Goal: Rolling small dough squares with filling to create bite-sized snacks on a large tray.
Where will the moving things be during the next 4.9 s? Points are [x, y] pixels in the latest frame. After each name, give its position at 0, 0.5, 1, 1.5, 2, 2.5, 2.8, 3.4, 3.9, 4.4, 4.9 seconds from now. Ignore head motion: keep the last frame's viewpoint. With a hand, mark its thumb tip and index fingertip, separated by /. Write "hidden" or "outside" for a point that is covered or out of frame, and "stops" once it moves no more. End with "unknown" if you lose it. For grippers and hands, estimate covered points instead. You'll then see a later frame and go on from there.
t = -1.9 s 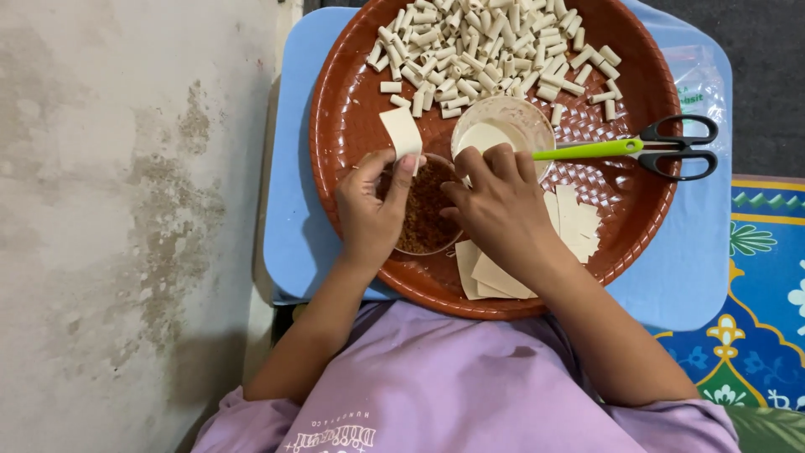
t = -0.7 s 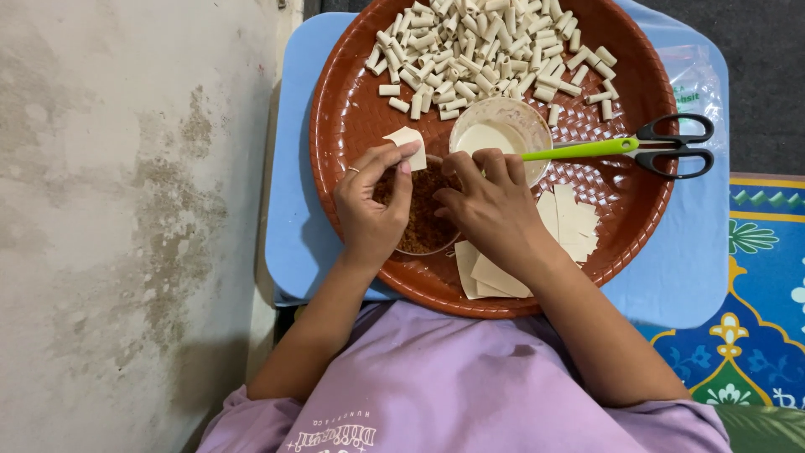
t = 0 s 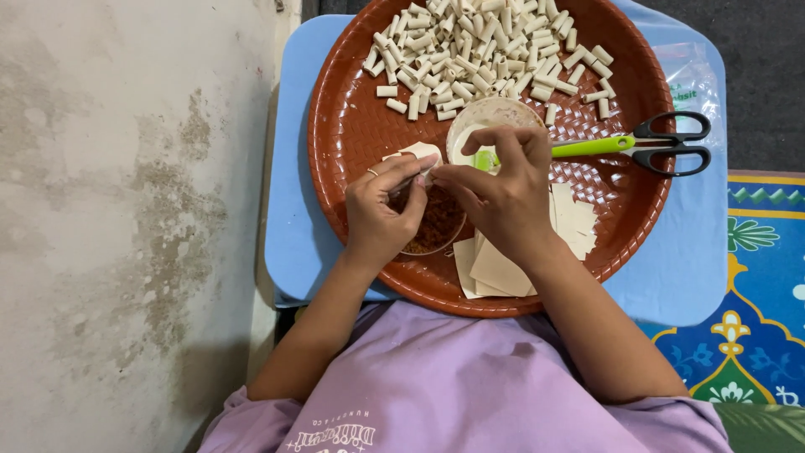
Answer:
small dough square wrapper: [424, 159] [424, 160] [425, 163] [429, 162] [430, 163] [429, 164] stops
right hand: [437, 169]/[438, 172] [440, 167]/[436, 176] [450, 169]/[441, 164] [445, 176]/[440, 172] [447, 171]/[443, 172] [451, 175]/[448, 177] [451, 180]/[450, 182] [451, 185]/[452, 185] [444, 165]/[449, 162] [447, 167]/[442, 165] [440, 184]/[441, 173]

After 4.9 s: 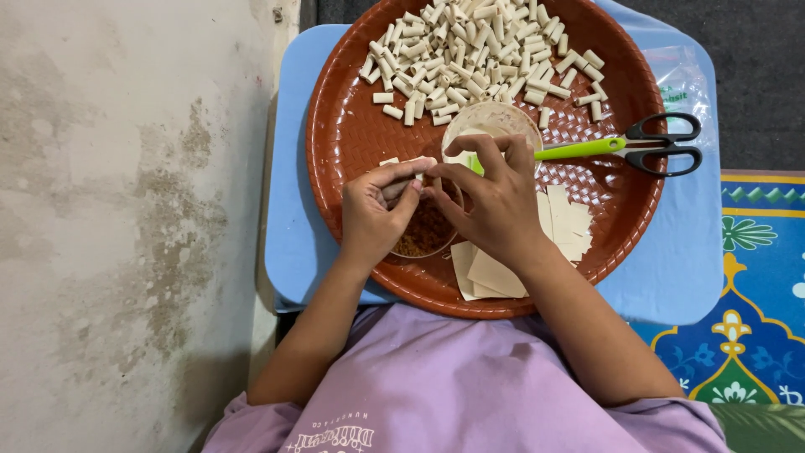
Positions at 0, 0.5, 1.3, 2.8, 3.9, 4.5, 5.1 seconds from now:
right hand: [435, 186]/[436, 175] [441, 171]/[436, 181] [438, 175]/[438, 181] [443, 177]/[441, 179] [442, 186]/[430, 180] [440, 183]/[437, 169] [439, 188]/[469, 135]

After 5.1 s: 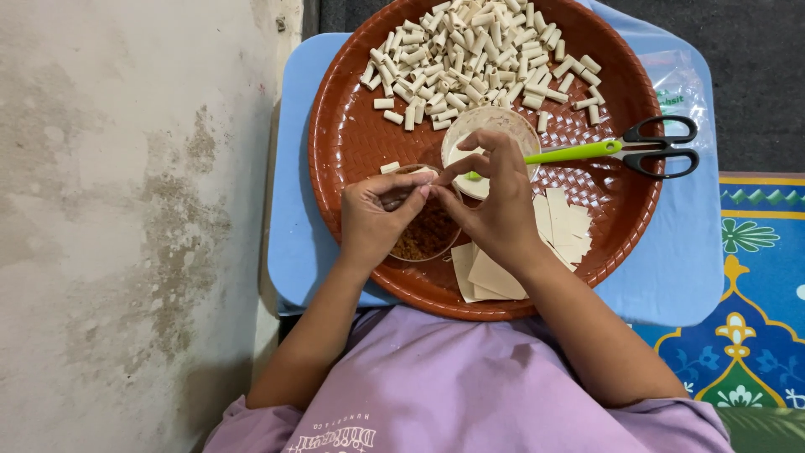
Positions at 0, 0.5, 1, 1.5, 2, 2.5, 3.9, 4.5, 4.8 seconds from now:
small dough square wrapper: [426, 177] [419, 182] [426, 168] [430, 165] [424, 164] [428, 165] [455, 163] [430, 181] [420, 176]
left hand: [429, 188]/[427, 174] [415, 180]/[421, 165] [415, 180]/[420, 168] [429, 190]/[426, 173] [421, 181]/[418, 169] [414, 181]/[422, 166] [421, 179]/[429, 188] [417, 181]/[426, 218] [411, 182]/[419, 199]
right hand: [437, 189]/[467, 137] [438, 188]/[427, 174] [440, 188]/[428, 177] [429, 191]/[462, 154] [431, 192]/[434, 174] [437, 185]/[435, 166] [475, 158]/[547, 137] [449, 187]/[465, 185] [437, 195]/[442, 195]

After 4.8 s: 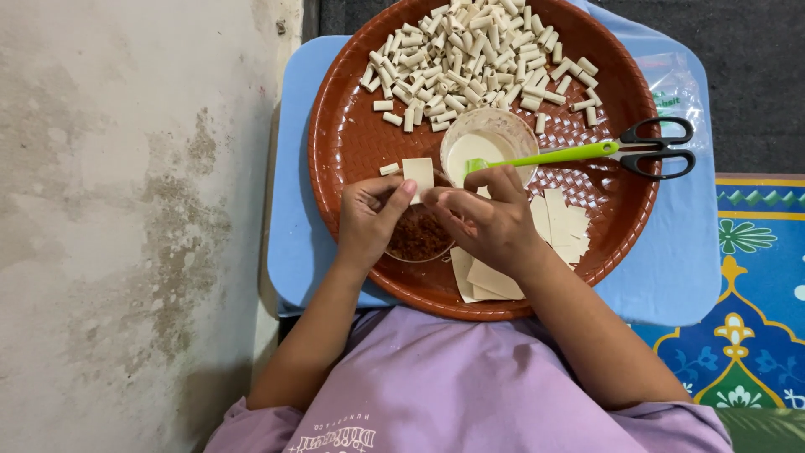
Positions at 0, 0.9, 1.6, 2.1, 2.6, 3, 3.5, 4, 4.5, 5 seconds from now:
small dough square wrapper: [419, 177] [419, 180] [421, 179] [427, 176] [435, 201] [440, 202] [443, 204] [443, 156] [446, 150] [451, 152]
green silicone brush: [543, 159] [543, 159] [543, 159] [543, 159] [543, 159] [543, 159] [543, 159] [539, 163] [520, 164] [532, 146]
left hand: [410, 183]/[418, 200] [419, 185]/[419, 181] [417, 188]/[415, 184] [426, 190]/[425, 186] [434, 208]/[426, 211] [434, 210]/[431, 212] [441, 206]/[437, 210] [440, 162]/[441, 160] [442, 149]/[443, 157] [445, 153]/[441, 156]
right hand: [436, 196]/[440, 196] [443, 180]/[465, 160] [439, 188]/[438, 176] [442, 182]/[447, 163] [438, 210]/[430, 167] [434, 221]/[439, 169] [432, 211]/[456, 169] [591, 155]/[699, 127] [521, 153]/[506, 155] [540, 138]/[528, 146]

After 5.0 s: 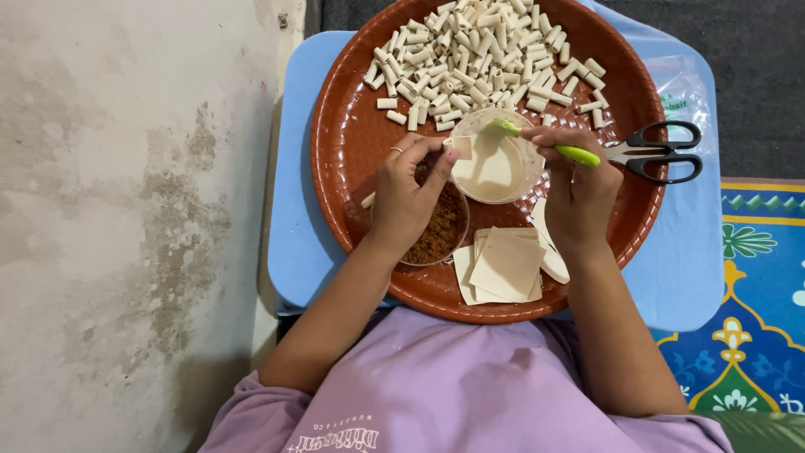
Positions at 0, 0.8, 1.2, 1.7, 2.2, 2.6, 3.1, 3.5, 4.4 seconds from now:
green silicone brush: [543, 141] [505, 166] [576, 150] [586, 159] [585, 163] [582, 164] [594, 163] [595, 168] [578, 175]
left hand: [453, 149]/[448, 153] [441, 142]/[439, 145] [447, 146]/[443, 148] [457, 161]/[452, 157] [462, 166]/[454, 158] stops
right hand: [548, 136]/[535, 143] [497, 165]/[504, 162] [628, 151]/[615, 143] [637, 167]/[641, 154] [637, 167]/[638, 156] [621, 167]/[630, 155] [637, 173]/[639, 158] [635, 174]/[637, 162] [611, 182]/[616, 168]

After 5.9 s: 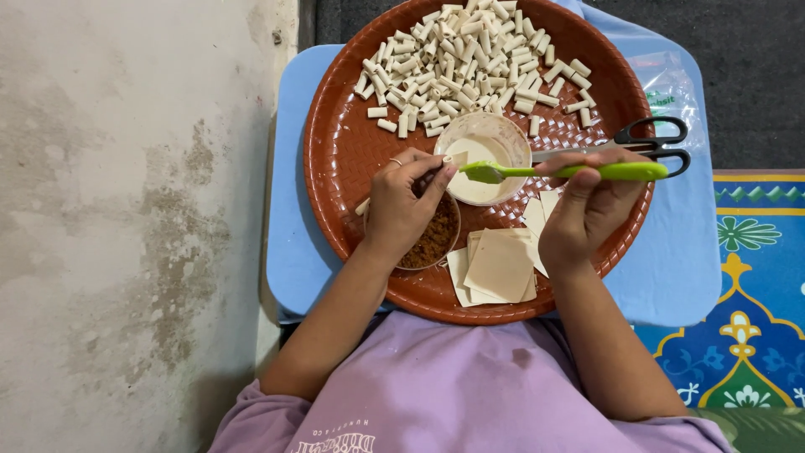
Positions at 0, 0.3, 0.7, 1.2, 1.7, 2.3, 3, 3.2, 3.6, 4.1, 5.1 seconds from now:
small dough square wrapper: [455, 161] [457, 161] [456, 161] [459, 161] [459, 163] [452, 165] [454, 173] [457, 174] [462, 175] [462, 176] [453, 173]
green silicone brush: [560, 172] [567, 177] [574, 173] [572, 178] [564, 171] [541, 155] stops
left hand: [454, 164]/[447, 158] [453, 165]/[449, 157] [453, 170]/[448, 159] [457, 171]/[450, 160] [455, 167]/[452, 160] [451, 172]/[443, 169] [454, 179]/[452, 170] [456, 182]/[453, 171] [461, 188]/[456, 176] [459, 184]/[456, 176] [455, 174]/[455, 172]
right hand: [593, 174]/[593, 163] [604, 178]/[602, 165] [613, 175]/[615, 160] [615, 184]/[616, 167] [602, 170]/[596, 157] [566, 137]/[669, 110] [475, 170]/[465, 179] [475, 170]/[469, 177] [479, 171]/[478, 173] [467, 184]/[471, 158] [472, 187]/[463, 163]

